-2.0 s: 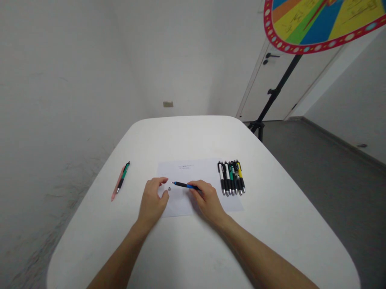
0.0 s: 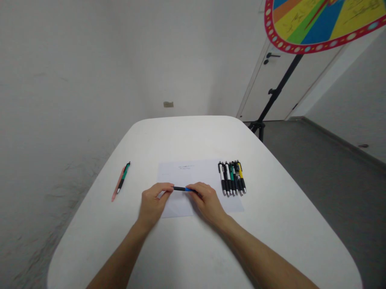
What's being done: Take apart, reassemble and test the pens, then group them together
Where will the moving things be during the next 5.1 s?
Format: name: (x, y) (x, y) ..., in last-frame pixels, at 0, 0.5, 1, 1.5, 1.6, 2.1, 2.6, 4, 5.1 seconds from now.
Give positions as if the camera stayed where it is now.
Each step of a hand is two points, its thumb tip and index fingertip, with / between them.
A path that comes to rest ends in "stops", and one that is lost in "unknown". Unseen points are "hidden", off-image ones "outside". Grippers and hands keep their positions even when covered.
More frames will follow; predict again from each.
left hand: (170, 189)/(173, 190) (173, 190)/(174, 186) (172, 187)/(169, 182) (173, 188)/(173, 192) (173, 189)/(174, 188) (170, 184)/(169, 196) (173, 190)/(172, 185) (174, 192)/(173, 185) (172, 189)/(172, 193)

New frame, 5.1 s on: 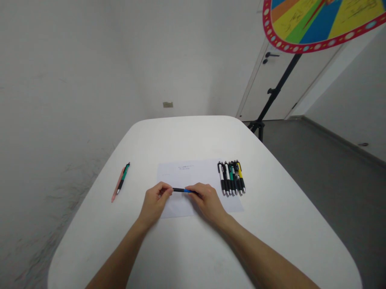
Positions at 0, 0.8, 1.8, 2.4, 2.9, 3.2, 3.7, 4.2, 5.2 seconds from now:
blue pen with black grip: (185, 190) (201, 191) (208, 191) (202, 182) (209, 187) (207, 190) (198, 176) (185, 167) (184, 172)
left hand: (172, 189)/(172, 193) (180, 199)/(180, 196) (177, 199)/(178, 187) stops
right hand: (187, 193)/(184, 192) (213, 169)/(210, 180) (206, 173)/(206, 173) (204, 172)/(199, 181) (228, 166)/(221, 184) (216, 167)/(213, 180) (184, 177)/(188, 173) (174, 169)/(176, 169) (176, 175)/(175, 175)

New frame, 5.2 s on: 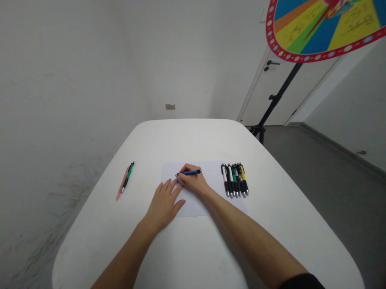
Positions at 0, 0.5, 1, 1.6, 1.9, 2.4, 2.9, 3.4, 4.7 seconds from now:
blue pen with black grip: (189, 173) (190, 172) (190, 172) (192, 171) (198, 168) (221, 179) (231, 177) (219, 173) (223, 174)
pink pen: (122, 185) (122, 185) (122, 185) (122, 185) (122, 185) (122, 185) (122, 185) (122, 185) (127, 169)
left hand: (182, 199)/(182, 187) (182, 200)/(182, 187) (182, 199)/(182, 187) (182, 199)/(182, 187) (182, 199)/(182, 187) (182, 199)/(182, 187) (182, 199)/(182, 187) (181, 200)/(182, 187) (140, 176)/(135, 173)
right hand: (181, 175)/(181, 176) (182, 174)/(181, 176) (182, 175)/(181, 176) (182, 174)/(182, 174) (191, 159)/(187, 167) (229, 157)/(218, 174) (236, 160)/(222, 176) (214, 173)/(214, 166) (209, 176)/(210, 175)

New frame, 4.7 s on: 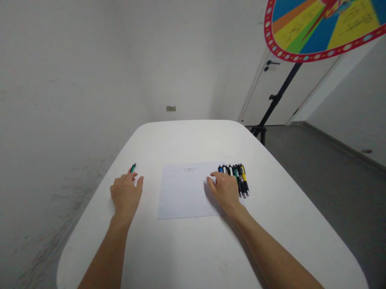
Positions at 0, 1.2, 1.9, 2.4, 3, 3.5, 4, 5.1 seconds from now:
green pen with black grip: (131, 172) (144, 179) (167, 176) (199, 186) stops
pink pen: (128, 171) (140, 176) (141, 184) stops
left hand: (141, 177)/(136, 175) (145, 182)/(141, 184) (162, 182)/(162, 184) (181, 192)/(180, 192) (182, 194)/(182, 197) (182, 194)/(181, 202) stops
right hand: (209, 177)/(210, 176) (206, 179)/(205, 180) (190, 189)/(189, 185) (193, 185)/(196, 187) (191, 187)/(189, 188) stops

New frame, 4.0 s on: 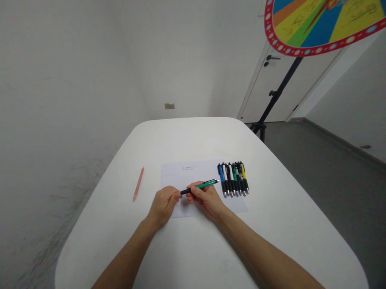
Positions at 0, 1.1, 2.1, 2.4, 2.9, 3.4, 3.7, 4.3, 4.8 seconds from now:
silver cone pen tip: hidden hidden (180, 191) (180, 190) (180, 190) (178, 188) (172, 185) (171, 188) (171, 189)
left hand: (179, 191)/(180, 201) (178, 192)/(179, 200) (179, 192)/(181, 192) (178, 191)/(180, 194) (179, 191)/(180, 193) (175, 189)/(177, 189) (170, 186)/(172, 187) (169, 189)/(173, 189) (171, 188)/(173, 181)

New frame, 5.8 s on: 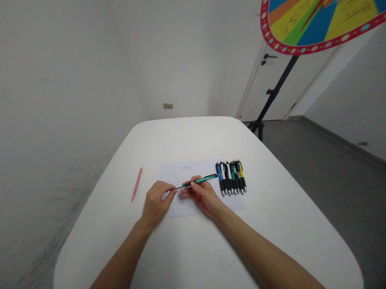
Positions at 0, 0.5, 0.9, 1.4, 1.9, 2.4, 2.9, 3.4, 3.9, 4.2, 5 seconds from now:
thin ink refill: (180, 187) (179, 186) (179, 186) (183, 180) (183, 181) (183, 181) (182, 182) (179, 185) (165, 177) (170, 182) (175, 184)
left hand: (174, 189)/(176, 192) (173, 189)/(174, 191) (172, 188)/(174, 191) (170, 186)/(170, 189) (171, 191)/(170, 197) (172, 192)/(169, 196) (173, 189)/(171, 191) (173, 187)/(174, 189) (155, 180)/(155, 181) (168, 186)/(169, 188) (177, 198)/(182, 202)
right hand: (191, 183)/(192, 182) (193, 181)/(192, 179) (194, 179)/(194, 179) (197, 176)/(198, 176) stops

